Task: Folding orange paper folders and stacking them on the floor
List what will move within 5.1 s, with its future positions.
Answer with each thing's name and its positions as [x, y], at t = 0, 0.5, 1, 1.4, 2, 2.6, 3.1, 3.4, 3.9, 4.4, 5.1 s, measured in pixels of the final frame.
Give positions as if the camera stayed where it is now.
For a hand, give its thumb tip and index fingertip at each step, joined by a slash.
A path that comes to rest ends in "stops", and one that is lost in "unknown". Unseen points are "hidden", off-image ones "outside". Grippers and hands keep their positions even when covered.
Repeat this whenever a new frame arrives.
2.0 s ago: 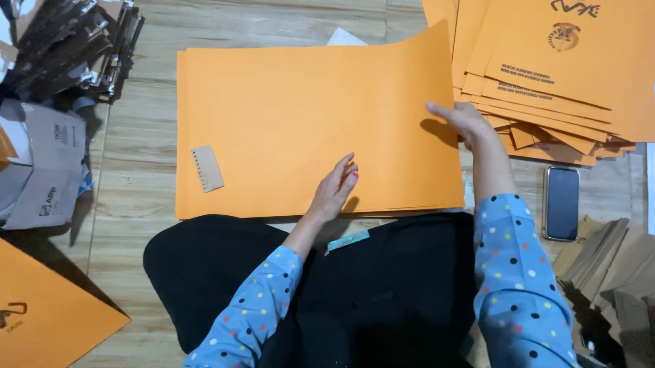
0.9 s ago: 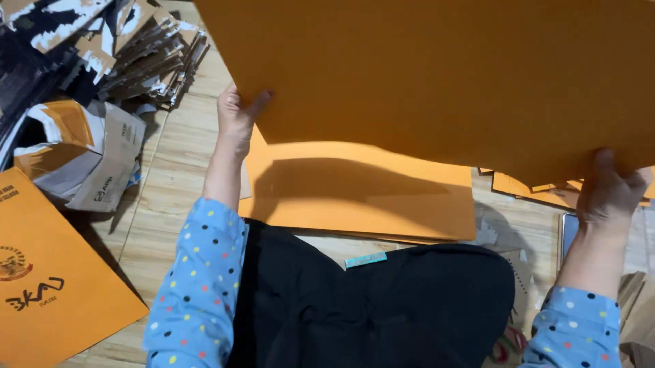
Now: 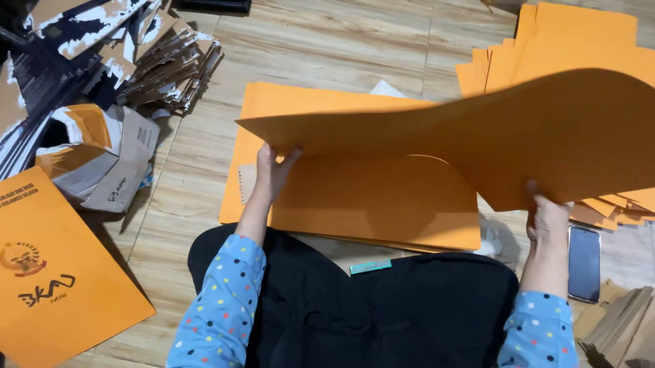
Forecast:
orange printed folder sheet: [450, 133] [448, 144] [445, 158] [388, 150] [375, 147] [382, 149] [396, 161] [392, 159] [395, 161] [385, 158] [383, 153]
left hand: [297, 148]/[288, 137] [294, 156]/[288, 144] [324, 180]/[321, 174] [325, 171]/[322, 175] [335, 176]/[328, 177] [318, 172]/[314, 166] [290, 171]/[279, 171] [293, 174]/[271, 168] [299, 176]/[289, 172] [322, 175]/[316, 175] [339, 183]/[330, 177]
right hand: [531, 184]/[556, 170] [510, 190]/[523, 184] [536, 163]/[546, 181] [373, 179]/[383, 158] [382, 175]/[405, 143] [432, 174]/[469, 154] [562, 186]/[528, 191] [523, 190]/[508, 205] [508, 202]/[516, 202] [417, 171]/[422, 168] [349, 196]/[349, 195]

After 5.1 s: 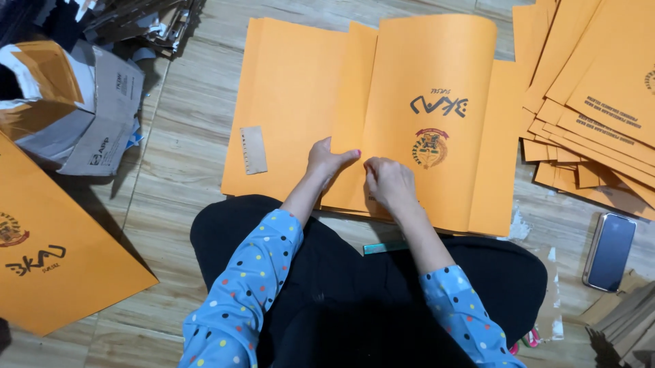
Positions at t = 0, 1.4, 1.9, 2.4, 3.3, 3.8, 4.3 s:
small brown cardboard strip: [254, 150] [254, 150] [262, 154] [338, 185] stops
left hand: [358, 154]/[348, 146] [330, 152]/[324, 136] [269, 179]/[267, 135] [336, 210]/[344, 168] [328, 203]/[340, 168] stops
right hand: [370, 172]/[369, 170] [421, 167]/[469, 132] [421, 169]/[468, 134] [421, 169]/[469, 134] [415, 167]/[461, 133] stops

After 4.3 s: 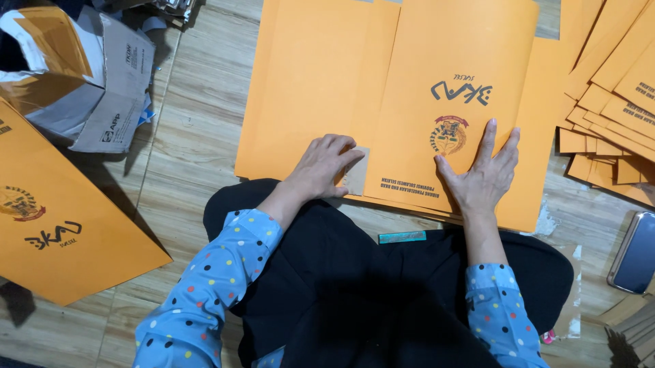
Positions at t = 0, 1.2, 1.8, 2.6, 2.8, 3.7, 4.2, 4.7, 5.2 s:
left hand: [344, 193]/[360, 155] [343, 194]/[359, 155] [339, 182]/[357, 160] [340, 185]/[357, 160] [341, 186]/[357, 161] [345, 191]/[358, 163] [350, 180]/[355, 178] [354, 181]/[357, 180] [356, 180]/[357, 184]

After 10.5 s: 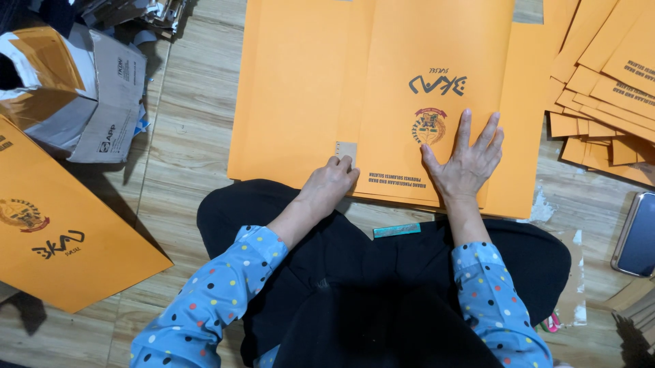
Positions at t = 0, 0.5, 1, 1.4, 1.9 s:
left hand: [340, 177]/[349, 177] [341, 184]/[349, 178] [372, 170]/[373, 168] [408, 172]/[435, 138] [403, 166]/[442, 137]
right hand: [422, 144]/[467, 111] [423, 143]/[467, 110] [423, 144]/[465, 110] [440, 144]/[474, 115] [476, 189]/[540, 167]

